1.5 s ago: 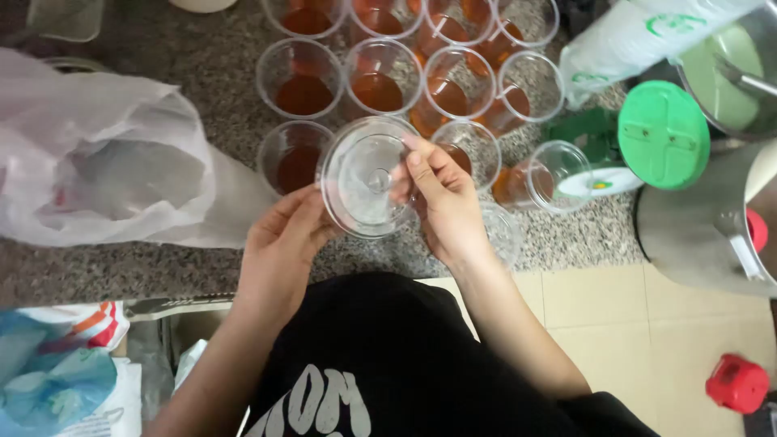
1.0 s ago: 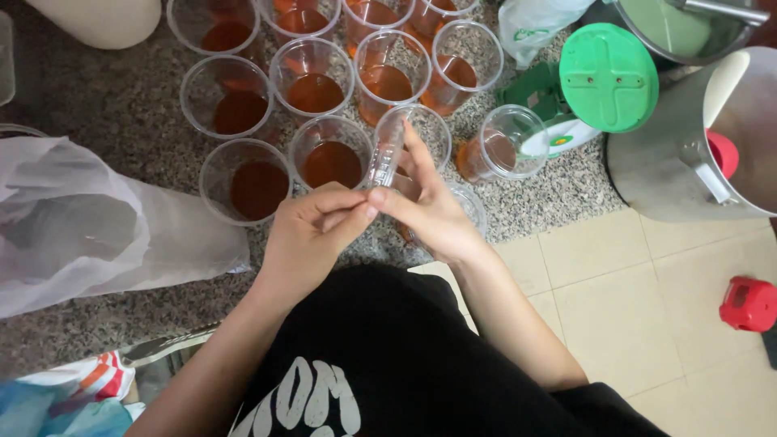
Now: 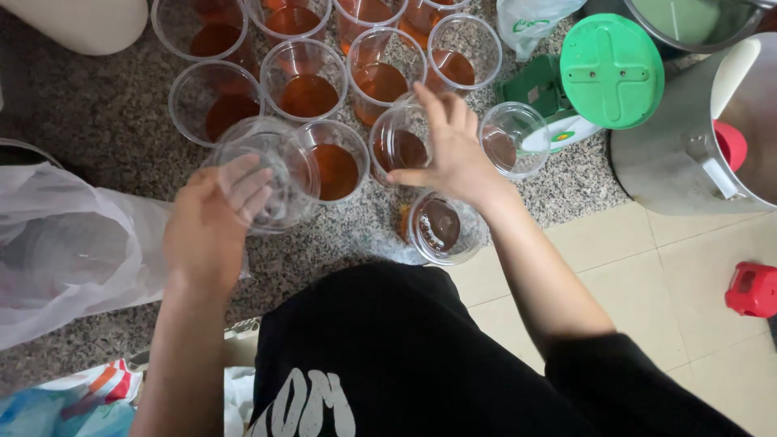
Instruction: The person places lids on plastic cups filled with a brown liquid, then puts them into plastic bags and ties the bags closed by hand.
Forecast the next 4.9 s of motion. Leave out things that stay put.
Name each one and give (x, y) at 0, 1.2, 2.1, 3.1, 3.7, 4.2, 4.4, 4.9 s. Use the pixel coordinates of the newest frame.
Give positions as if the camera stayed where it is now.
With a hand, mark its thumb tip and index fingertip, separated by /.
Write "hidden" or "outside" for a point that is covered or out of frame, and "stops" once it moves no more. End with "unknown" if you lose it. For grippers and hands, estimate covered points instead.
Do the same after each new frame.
clear plastic lid: (265, 174) (279, 196) (308, 173) (295, 171) (303, 170) (305, 173) (268, 216) (268, 216)
left hand: (208, 178)/(221, 176) (220, 195)/(234, 201) (261, 193)/(277, 198) (305, 205)/(329, 199) (295, 205)/(306, 186) (306, 219)/(328, 210) (254, 252)/(279, 230) (223, 263)/(251, 248)
right hand: (390, 185)/(419, 81) (376, 185)/(383, 119) (310, 249)/(297, 133) (283, 192)/(274, 134) (300, 178)/(269, 150) (301, 183)/(272, 146) (242, 187)/(214, 153) (86, 289)/(39, 276)

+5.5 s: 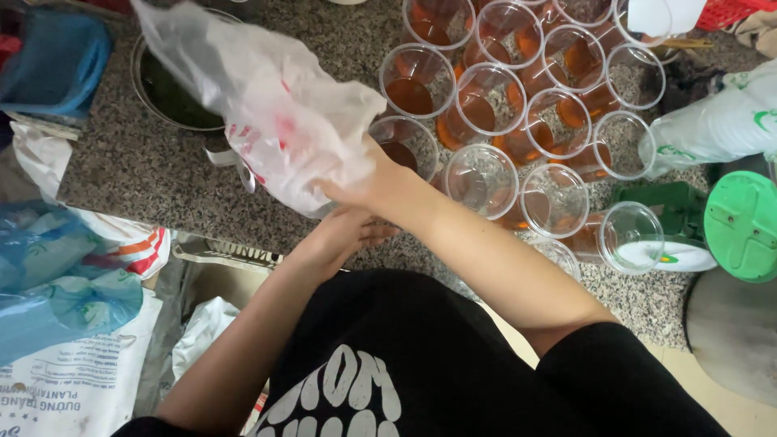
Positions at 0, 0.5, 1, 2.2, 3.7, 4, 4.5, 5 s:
white plastic bag of lids: (291, 121) (289, 101) (284, 97) stops
clear plastic lid: hidden hidden (411, 124) (400, 154) (408, 177) (408, 177) (404, 173) (403, 170)
clear plastic lid: hidden hidden (405, 128) (344, 231) (410, 165) (428, 129) (425, 83) (419, 86)
left hand: (378, 206)/(394, 208) (374, 206)/(390, 206) (363, 176)/(387, 156) (304, 220)/(298, 226) (372, 177)/(377, 176) (392, 159)/(395, 140) (422, 191)/(411, 144) (420, 187)/(410, 142)
right hand: (308, 177)/(293, 136) (299, 147)/(304, 139) (471, 99)/(456, 93) (367, 191)/(388, 117) (432, 175)/(465, 81) (420, 176)/(443, 79) (391, 110)/(423, 41) (383, 108)/(400, 47)

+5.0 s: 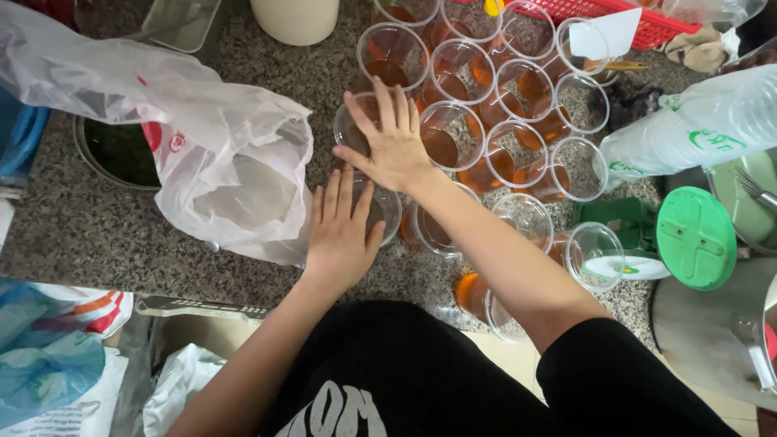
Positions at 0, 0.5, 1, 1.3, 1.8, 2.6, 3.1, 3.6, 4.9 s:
white plastic bag of lids: (225, 158) (225, 158) (225, 158) (244, 165) (283, 168) (275, 163) (290, 160) (178, 173) (178, 173)
clear plastic lid: hidden hidden hidden hidden hidden hidden (359, 188) (351, 176) (446, 133)
clear plastic lid: hidden hidden hidden hidden hidden hidden (361, 193) (353, 182) (371, 176)
clear plastic lid: hidden hidden hidden hidden hidden hidden (361, 195) (352, 185) (369, 180)
left hand: (381, 226)/(366, 184) (382, 227)/(368, 183) (380, 227)/(362, 191) (366, 217)/(361, 184) (375, 223)/(368, 195) (384, 225)/(366, 190) (375, 249)/(364, 204) (342, 221)/(354, 189) (328, 199)/(337, 196)
right hand: (337, 151)/(348, 92) (343, 142)/(332, 104) (315, 142)/(302, 127) (292, 217)/(263, 215) (289, 218)/(267, 172) (310, 180)/(299, 149) (396, 179)/(382, 176) (392, 174)/(380, 162) (439, 112)/(501, 90)

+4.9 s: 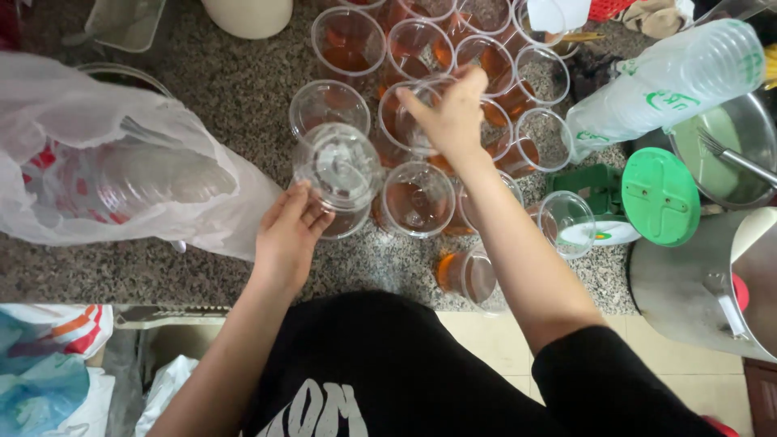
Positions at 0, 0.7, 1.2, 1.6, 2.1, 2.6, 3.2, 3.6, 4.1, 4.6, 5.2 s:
clear plastic lid: (339, 165) (335, 170) (335, 171) (336, 169) (348, 157) (485, 124) (490, 126) stops
clear plastic lid: (338, 169) (334, 174) (335, 175) (335, 173) (345, 161) (374, 156) (378, 160) (380, 159) (382, 157) (382, 156) (426, 133)
left hand: (297, 191)/(307, 188) (296, 194)/(306, 190) (297, 193)/(306, 188) (298, 191)/(308, 188) (314, 180)/(322, 177) (341, 168)/(347, 170) (344, 171)/(350, 173) (344, 170)/(351, 174) (348, 171)/(354, 171) (351, 170)/(356, 172) (393, 160)/(403, 162)
right hand: (401, 94)/(461, 68) (380, 100)/(408, 71) (370, 105)/(389, 69) (372, 104)/(385, 69) (374, 120)/(379, 79) (444, 143)/(486, 84) (459, 140)/(490, 92) (465, 120)/(496, 89) (464, 126)/(501, 91) (461, 121)/(485, 86) (440, 143)/(483, 80)

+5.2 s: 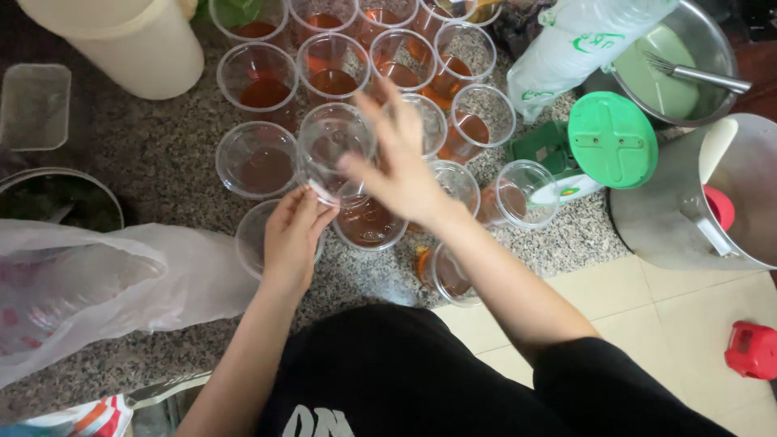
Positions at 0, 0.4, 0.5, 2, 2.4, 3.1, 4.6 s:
white plastic bag of lids: (97, 289) (97, 289) (97, 289) (97, 289) (97, 289) (94, 254) (24, 323)
clear plastic lid: (338, 155) (373, 166) (418, 147) (485, 108) (485, 130) stops
left hand: (308, 193)/(321, 191) (351, 201)/(363, 193) (364, 206)/(365, 181) (315, 191)/(313, 175) (314, 196)/(307, 184) (313, 198)/(305, 183) (316, 170)/(320, 152)
right hand: (342, 167)/(360, 95) (374, 210)/(382, 127) (398, 184)/(418, 107) (455, 110)/(472, 77) (381, 112)/(393, 61) (81, 334)/(118, 267) (397, 147)/(392, 114)

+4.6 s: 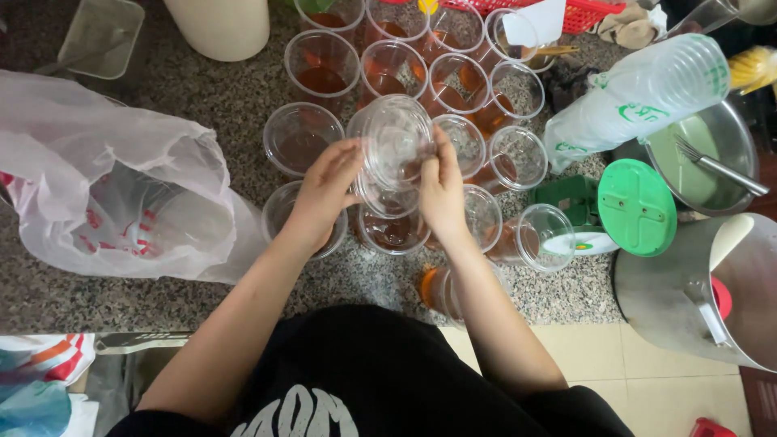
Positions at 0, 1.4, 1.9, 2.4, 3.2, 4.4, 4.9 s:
clear plastic lid: (396, 136) (327, 77) (321, 76) stops
stack of clear plastic lids: (388, 164) (334, 200) (328, 188) (330, 188) (341, 187) (322, 219) (347, 211)
clear plastic lid: hidden hidden hidden hidden hidden (386, 102) (375, 152)
left hand: (357, 158)/(362, 143) (287, 173)/(294, 177) (285, 177)/(293, 179) (288, 175)/(294, 181) (289, 171)/(305, 171) (299, 183)/(303, 178) (328, 170)/(336, 161)
right hand: (432, 158)/(435, 127) (321, 102)/(340, 25) (290, 99)/(313, 38) (292, 90)/(295, 45) (334, 76)/(327, 46) (428, 92)/(364, 90) (397, 154)/(353, 137)

